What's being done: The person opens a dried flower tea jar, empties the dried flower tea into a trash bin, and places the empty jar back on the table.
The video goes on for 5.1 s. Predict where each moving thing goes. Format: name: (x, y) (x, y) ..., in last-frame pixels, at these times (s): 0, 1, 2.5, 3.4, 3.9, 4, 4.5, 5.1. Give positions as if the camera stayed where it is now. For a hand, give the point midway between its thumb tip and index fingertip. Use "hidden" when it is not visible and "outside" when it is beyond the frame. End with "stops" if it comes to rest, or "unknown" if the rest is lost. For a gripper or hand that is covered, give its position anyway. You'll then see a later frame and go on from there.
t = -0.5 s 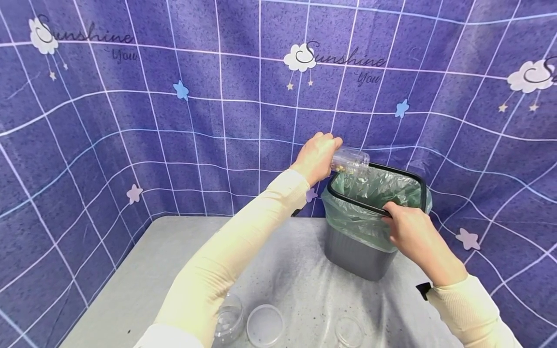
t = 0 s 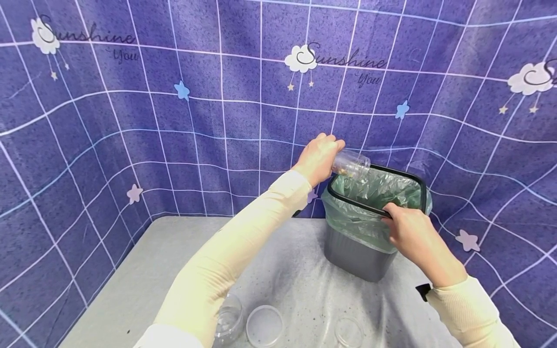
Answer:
clear plastic tea jar: (350, 163) (354, 166) (353, 170) (355, 173) (359, 170) (361, 171) (370, 180) (365, 191)
left hand: (327, 158) (333, 153) (351, 152) (354, 156) (355, 153) (354, 153) (350, 167) (334, 189)

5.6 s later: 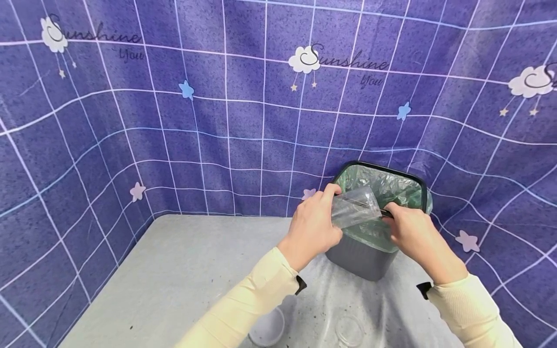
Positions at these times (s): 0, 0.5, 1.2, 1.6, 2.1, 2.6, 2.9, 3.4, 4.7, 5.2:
clear plastic tea jar: (354, 207) (341, 217) (322, 235) (320, 249) (317, 258) (318, 272) (319, 284) (319, 298) (318, 310) (319, 311)
left hand: (329, 210) (324, 226) (313, 242) (314, 257) (311, 266) (311, 282) (313, 294) (316, 309) (309, 319) (290, 296)

